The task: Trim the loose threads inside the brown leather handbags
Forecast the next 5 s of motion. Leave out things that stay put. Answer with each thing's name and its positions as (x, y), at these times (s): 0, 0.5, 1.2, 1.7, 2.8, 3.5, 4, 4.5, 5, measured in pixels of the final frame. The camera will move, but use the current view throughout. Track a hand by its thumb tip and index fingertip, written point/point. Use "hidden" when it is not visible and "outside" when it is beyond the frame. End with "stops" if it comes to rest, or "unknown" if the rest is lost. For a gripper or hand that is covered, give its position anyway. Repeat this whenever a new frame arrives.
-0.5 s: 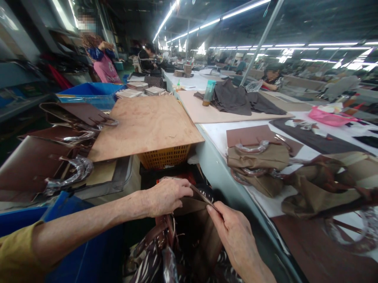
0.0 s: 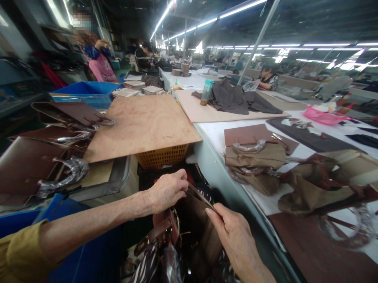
brown leather handbag with tan lining: (185, 232) (187, 228) (191, 230) (191, 234) (193, 232) (192, 237) (188, 236) (182, 235) (190, 238)
left hand: (184, 194)/(183, 196) (188, 192)/(185, 189) (190, 190)/(186, 192) (189, 196)/(185, 197) (189, 191)/(188, 194) (191, 196)/(197, 189) (187, 196)/(193, 189) (184, 198)/(192, 192) (187, 206)/(188, 168)
right hand: (209, 210)/(218, 226) (213, 206)/(224, 222) (219, 207)/(222, 216) (221, 204)/(221, 220) (223, 206)/(228, 225) (224, 211)/(218, 210) (209, 203)/(211, 213) (190, 200)/(190, 202) (198, 198)/(198, 206)

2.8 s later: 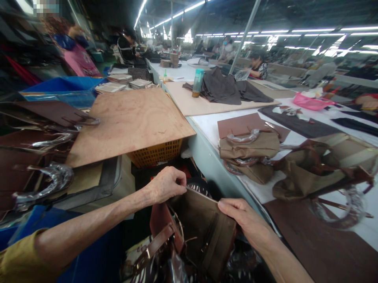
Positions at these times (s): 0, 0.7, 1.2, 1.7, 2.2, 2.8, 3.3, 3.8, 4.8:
brown leather handbag with tan lining: (189, 233) (189, 239) (184, 238) (178, 238) (185, 242) (181, 274) (202, 268) (202, 266) (189, 259)
left hand: (183, 190)/(182, 192) (185, 195)/(191, 187) (181, 196)/(187, 188) (178, 199)/(186, 191) (181, 207)/(179, 166) (155, 212)/(179, 207) (192, 214)/(200, 209) (197, 207)/(202, 210) (182, 209)/(185, 214)
right hand: (219, 203)/(225, 221) (220, 207)/(214, 206) (204, 200)/(208, 209) (185, 199)/(185, 201) (193, 197)/(193, 205) (213, 220)/(223, 234) (212, 215)/(222, 230) (206, 207)/(210, 210) (190, 203)/(191, 212)

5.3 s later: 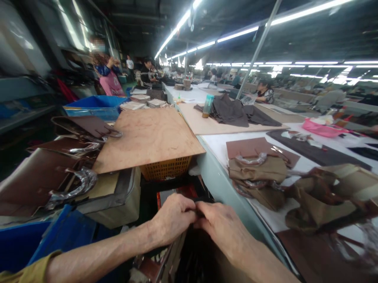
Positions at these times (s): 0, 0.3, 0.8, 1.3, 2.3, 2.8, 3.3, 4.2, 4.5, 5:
brown leather handbag with tan lining: (192, 253) (188, 219) (177, 215) (208, 251) (215, 250) (214, 249) (216, 251) stops
left hand: (192, 220)/(195, 230) (188, 240)/(190, 216) (157, 213)/(170, 202) (182, 214)/(194, 210) (198, 208)/(202, 202) (196, 206)/(200, 208) (201, 209)/(205, 211) (220, 217)/(221, 217) (226, 218)/(225, 220) (224, 216)/(225, 221)

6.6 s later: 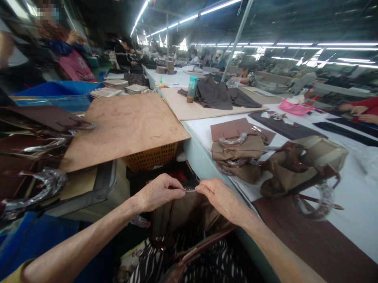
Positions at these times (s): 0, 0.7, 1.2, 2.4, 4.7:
brown leather handbag with tan lining: (190, 228) (191, 230) (187, 233) (180, 242) (141, 207)
left hand: (185, 194)/(184, 201) (183, 195)/(184, 203) (171, 197)/(175, 192) (166, 208)/(169, 212) (118, 212)/(122, 215)
right hand: (198, 187)/(208, 200) (199, 197)/(203, 207) (187, 199)/(194, 208) (175, 205)/(179, 217) unknown

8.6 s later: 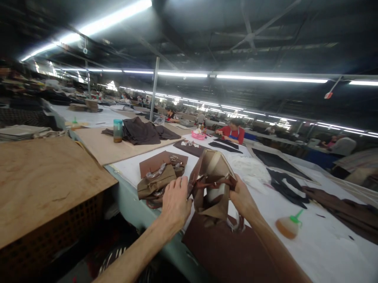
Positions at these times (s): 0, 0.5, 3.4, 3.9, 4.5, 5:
brown leather handbag with tan lining pulled out: (211, 187) (175, 230) outside outside outside outside
left hand: (185, 198)/(187, 182) (130, 246)/(127, 252) unknown
right hand: (225, 190)/(222, 176) (197, 229)/(181, 204) (119, 274)/(120, 270) (127, 270)/(126, 266) (148, 249)/(138, 226) (135, 246)/(132, 246)

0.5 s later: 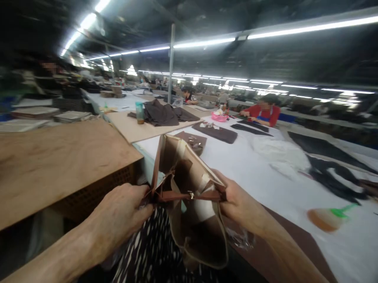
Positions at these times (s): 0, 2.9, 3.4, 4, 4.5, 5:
brown leather handbag with tan lining pulled out: (190, 197) (122, 235) (135, 233) (132, 233) (130, 244) (125, 238)
left hand: (151, 202)/(150, 206) outside (101, 220)/(111, 193) (99, 223)/(121, 212) (99, 230)/(122, 220) (89, 222)/(108, 193)
right hand: (212, 198)/(196, 175) (146, 220)/(147, 218) (152, 219)/(151, 216) (167, 208)/(159, 190) (157, 204)/(155, 204) (150, 213)/(148, 200)

